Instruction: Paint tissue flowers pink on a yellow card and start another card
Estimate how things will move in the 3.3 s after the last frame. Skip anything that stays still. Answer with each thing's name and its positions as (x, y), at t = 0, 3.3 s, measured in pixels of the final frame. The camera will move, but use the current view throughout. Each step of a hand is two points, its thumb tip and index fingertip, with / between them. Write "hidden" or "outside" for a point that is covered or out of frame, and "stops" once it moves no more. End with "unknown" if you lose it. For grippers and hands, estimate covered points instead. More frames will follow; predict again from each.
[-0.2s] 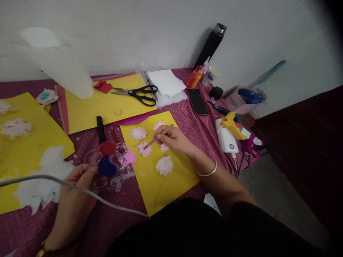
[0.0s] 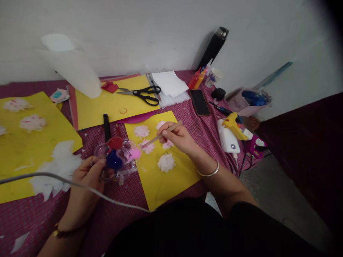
clear plastic paint palette: (116, 158) (140, 170)
wooden craft stick: (161, 135) (179, 159)
left hand: (110, 161)/(103, 166) (134, 167)/(129, 170)
right hand: (160, 132)/(157, 136) (182, 155)/(177, 155)

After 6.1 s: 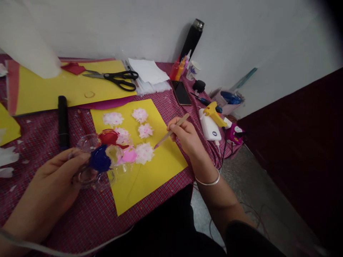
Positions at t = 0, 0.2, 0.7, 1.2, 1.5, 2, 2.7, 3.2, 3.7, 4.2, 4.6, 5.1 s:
wooden craft stick: (171, 131) (166, 132) (162, 132) (166, 130) (164, 132) (165, 133) (164, 134) (171, 130) (154, 142) (165, 139) (156, 140) (161, 139)
right hand: (168, 124)/(169, 130) (165, 126)/(165, 131) (161, 126)/(160, 132) (169, 122)/(165, 127) (162, 126)/(161, 132) (167, 127)/(164, 131) (168, 126)/(164, 130) (170, 124)/(168, 129) (157, 139)/(153, 143) (163, 131)/(162, 138) (160, 135)/(155, 139) (161, 130)/(160, 137)

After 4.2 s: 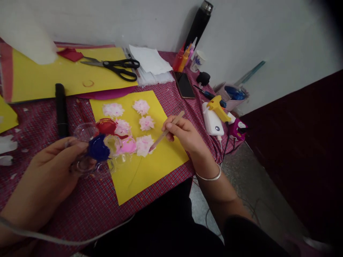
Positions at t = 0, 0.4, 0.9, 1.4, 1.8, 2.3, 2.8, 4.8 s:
clear plastic paint palette: (103, 147) (105, 148) (101, 147) (102, 146) (103, 148) (91, 141) (96, 144) hidden
wooden craft stick: (167, 131) (158, 132) (163, 131) (162, 135) (154, 133) (159, 131) (162, 127) (170, 124)
left hand: (92, 145)/(83, 148) (93, 146)/(86, 149) (88, 144)/(82, 148) (90, 145)/(82, 147) (92, 145)/(86, 149) (80, 143)/(71, 147) (80, 142)/(75, 147) unknown
right hand: (165, 123)/(164, 130) (162, 126)/(156, 131) (163, 122)/(161, 129) (159, 128)/(160, 134) (158, 130)/(154, 135) (158, 124)/(157, 129) (164, 120)/(161, 125) (170, 113)/(168, 122)

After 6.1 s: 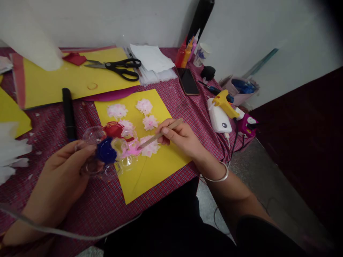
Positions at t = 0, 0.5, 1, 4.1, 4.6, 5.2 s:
clear plastic paint palette: (110, 150) hidden hidden (151, 93) (170, 91) (168, 94)
wooden craft stick: (160, 134) (183, 126) (173, 128) (299, 78) (286, 84) (208, 92)
right hand: (161, 129)/(158, 138) (171, 118)/(171, 126) (168, 121)/(164, 129) (230, 104)/(220, 109) (229, 107)/(219, 112) (187, 109)/(180, 103)

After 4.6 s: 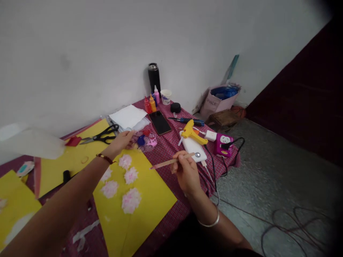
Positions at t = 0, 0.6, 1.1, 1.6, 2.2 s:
wooden craft stick: (173, 161) (146, 160) (137, 166) stops
left hand: (137, 132)/(135, 137) (82, 185)/(95, 188) (87, 209)/(97, 210) (94, 224)/(93, 217) unknown
right hand: (179, 153)/(174, 158) (155, 157)/(149, 153) (157, 154)/(152, 147) (165, 167)/(156, 160) (167, 195)/(159, 184)

